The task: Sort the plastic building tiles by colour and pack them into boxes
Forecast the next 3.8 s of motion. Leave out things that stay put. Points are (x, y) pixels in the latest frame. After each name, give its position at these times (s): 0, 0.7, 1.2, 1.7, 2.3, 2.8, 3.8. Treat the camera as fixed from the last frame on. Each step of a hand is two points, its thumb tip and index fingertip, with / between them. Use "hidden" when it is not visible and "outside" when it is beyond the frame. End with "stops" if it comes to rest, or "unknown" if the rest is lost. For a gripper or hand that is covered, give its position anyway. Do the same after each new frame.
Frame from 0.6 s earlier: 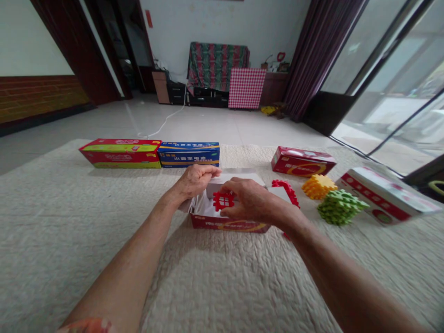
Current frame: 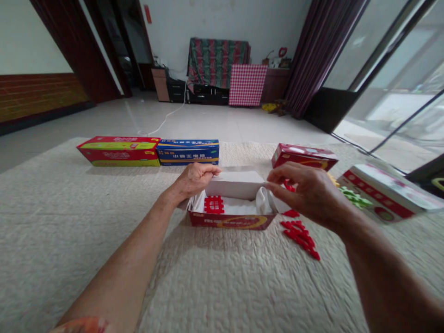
red square window tile: hidden (292, 204) (290, 212) (285, 227) (308, 232) (244, 192) (239, 208)
right hand: (270, 185)/(269, 185) (295, 211)/(294, 203) (299, 208)/(297, 209) (292, 225)/(288, 220) (308, 237)/(302, 227) (250, 205)/(244, 194) (291, 186)/(288, 184)

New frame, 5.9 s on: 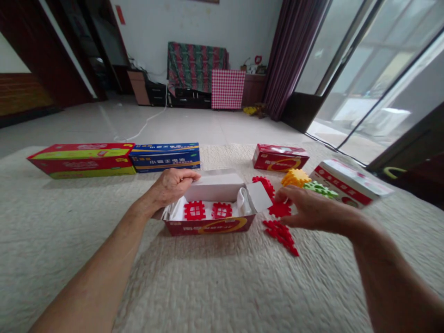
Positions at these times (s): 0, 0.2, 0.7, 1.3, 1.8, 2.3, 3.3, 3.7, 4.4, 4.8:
solid red square tile: (280, 208) (282, 186) (203, 199) (195, 206) (195, 210) stops
red square tile with small cutouts: hidden hidden hidden hidden hidden hidden hidden (266, 187) (265, 188) (265, 212)
left hand: (192, 181)/(201, 180) (190, 179)/(200, 178) (187, 174)/(199, 171) (187, 176)/(199, 172) (191, 179)/(200, 177) stops
right hand: (281, 218)/(279, 206) (281, 197)/(278, 184) (208, 209)/(204, 199) (200, 210)/(196, 200) (233, 187)/(230, 191) (195, 215)/(200, 211) (205, 198)/(206, 198) (275, 189)/(270, 183) (275, 193)/(271, 194) (269, 207)/(265, 205)

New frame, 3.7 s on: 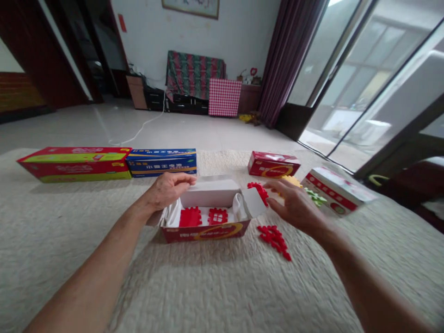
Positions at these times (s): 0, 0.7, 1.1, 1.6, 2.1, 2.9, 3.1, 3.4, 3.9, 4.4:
red square tile with small cutouts: (259, 193) (259, 194) (258, 218) hidden hidden (221, 204) (221, 205) (219, 214) stops
right hand: (268, 195)/(263, 189) (269, 199)/(265, 200) (263, 213)/(259, 211) unknown

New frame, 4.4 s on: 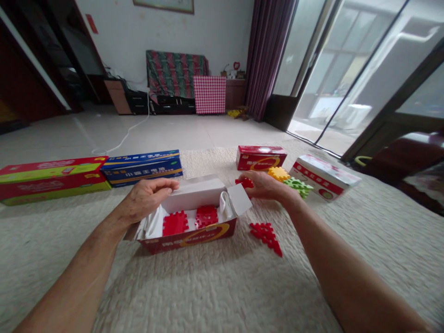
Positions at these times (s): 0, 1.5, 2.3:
red square tile with arch: (245, 184) (205, 217) (205, 217)
right hand: (244, 190)/(239, 185) (229, 186)/(223, 180) unknown

